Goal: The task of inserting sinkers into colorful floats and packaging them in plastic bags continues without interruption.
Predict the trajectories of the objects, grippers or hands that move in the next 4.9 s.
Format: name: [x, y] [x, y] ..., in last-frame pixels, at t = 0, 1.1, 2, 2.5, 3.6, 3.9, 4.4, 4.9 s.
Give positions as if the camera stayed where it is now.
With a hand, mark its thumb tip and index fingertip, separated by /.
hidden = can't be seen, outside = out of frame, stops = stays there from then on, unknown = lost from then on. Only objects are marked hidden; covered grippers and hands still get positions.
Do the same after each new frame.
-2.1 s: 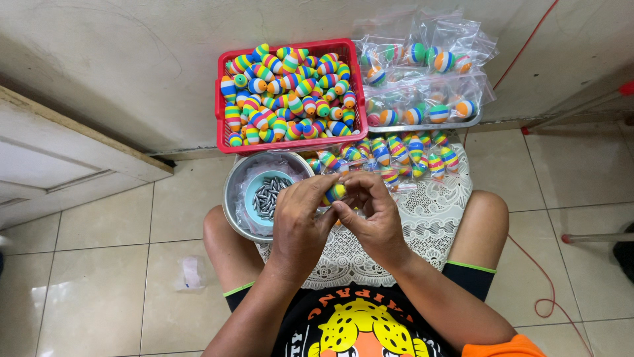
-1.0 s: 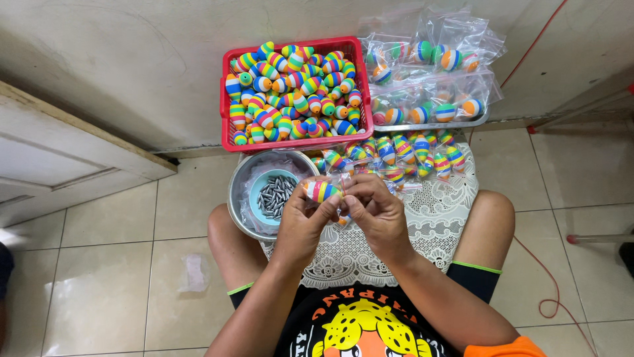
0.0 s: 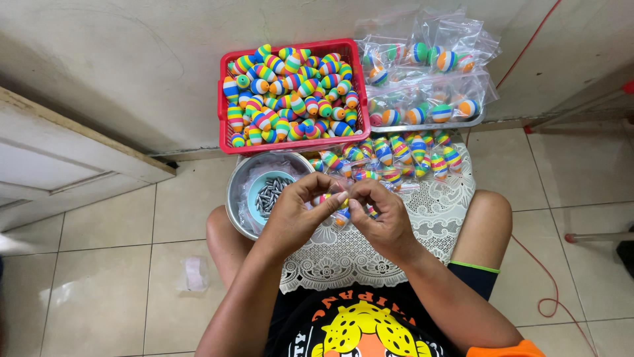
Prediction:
left hand: [346, 196]/[345, 189] [337, 185]/[338, 186] [343, 190]/[346, 191] [344, 191]/[344, 194] [341, 189]/[343, 191] [343, 191]/[342, 195] [335, 184]/[335, 189] [333, 192]/[334, 198]
right hand: [351, 200]/[350, 203] [348, 200]/[345, 196] [345, 198]/[344, 195] [346, 199]/[344, 197] [344, 195]/[342, 194] [344, 197]/[342, 196] [345, 205]/[344, 207] [347, 219]/[348, 222]

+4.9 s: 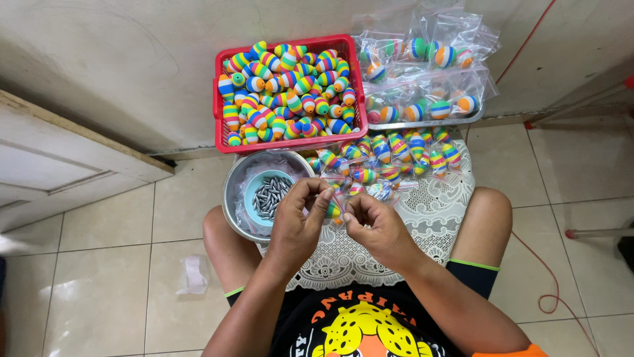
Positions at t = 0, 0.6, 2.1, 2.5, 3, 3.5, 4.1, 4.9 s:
striped float in a small clear zip bag: [331, 208] hidden [374, 148] [373, 151] [369, 139] stops
left hand: [329, 190]/[331, 196] [367, 252]/[363, 250] [353, 243]/[348, 228] [351, 243]/[346, 228] [351, 245]/[347, 228] [346, 255]/[345, 239] [260, 208]/[259, 208] [244, 216]/[238, 219]
right hand: [345, 217]/[345, 220] [362, 260]/[363, 261] [386, 150]/[392, 159] [387, 157]/[381, 153] [369, 152]/[373, 143] [409, 185]/[408, 179] [391, 234]/[390, 231] [388, 233]/[387, 230]

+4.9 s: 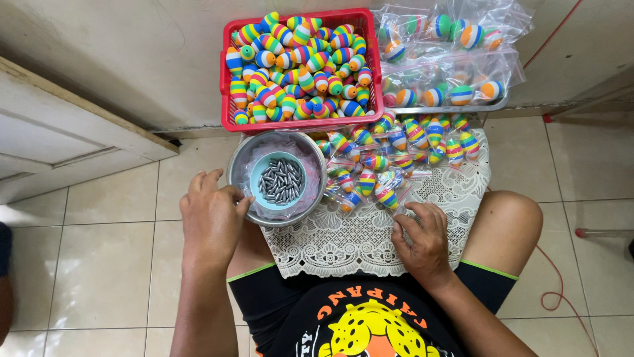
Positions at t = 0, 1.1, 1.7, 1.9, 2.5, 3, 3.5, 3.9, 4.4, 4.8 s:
small empty clear zip bag: hidden [263, 179] [345, 217] [345, 222] [342, 219] [347, 213] [366, 214] [364, 227] [361, 229] [366, 226]
left hand: [248, 197]/[242, 200] [263, 189]/[260, 180] [331, 218]/[335, 204] [335, 207]/[337, 204] [310, 196]/[317, 199] [319, 201]/[326, 202] [370, 237]/[354, 184] [373, 240]/[373, 215] [372, 235]/[370, 213] [376, 247]/[370, 213]
right hand: [397, 222]/[396, 219] [405, 222]/[401, 218] [354, 221]/[352, 220] [351, 226]/[350, 224] [356, 225]/[353, 221] [361, 221]/[361, 213] [373, 208]/[377, 227] [373, 221]/[382, 238] [375, 249]/[366, 226] [371, 235]/[365, 227]

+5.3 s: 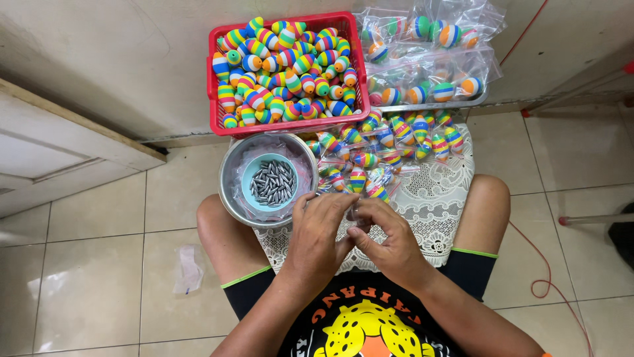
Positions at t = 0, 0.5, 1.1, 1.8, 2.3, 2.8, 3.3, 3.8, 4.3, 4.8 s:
small empty clear zip bag: [353, 217] [351, 217] [342, 209] [344, 210] [343, 210] [342, 211] [342, 210] [343, 206] [343, 203] [321, 187]
left hand: [356, 231]/[357, 195] [356, 225]/[358, 196] [352, 218]/[349, 188] [356, 220]/[351, 188] [355, 217]/[348, 191] [353, 217]/[349, 195] [353, 216]/[351, 192] [350, 212]/[348, 190] [352, 210]/[349, 186] [338, 191]/[329, 164]
right hand: [349, 227]/[348, 220] [350, 219]/[351, 218] [352, 224]/[343, 211] [347, 223]/[338, 209] [346, 223]/[338, 205] [348, 222]/[337, 211] [349, 220]/[339, 207] [350, 219]/[339, 206] [351, 213]/[341, 200] [377, 168]/[360, 162]

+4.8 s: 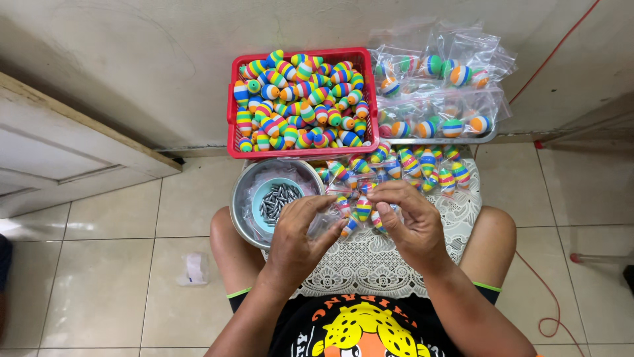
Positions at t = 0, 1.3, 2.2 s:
rainbow striped float with orange tip: hidden [328, 96] [363, 196]
left hand: [344, 222]/[338, 195] [341, 226]/[330, 194] [355, 216]/[346, 179]
right hand: [383, 203]/[368, 197] [332, 104]/[320, 84] [372, 207]/[376, 185]

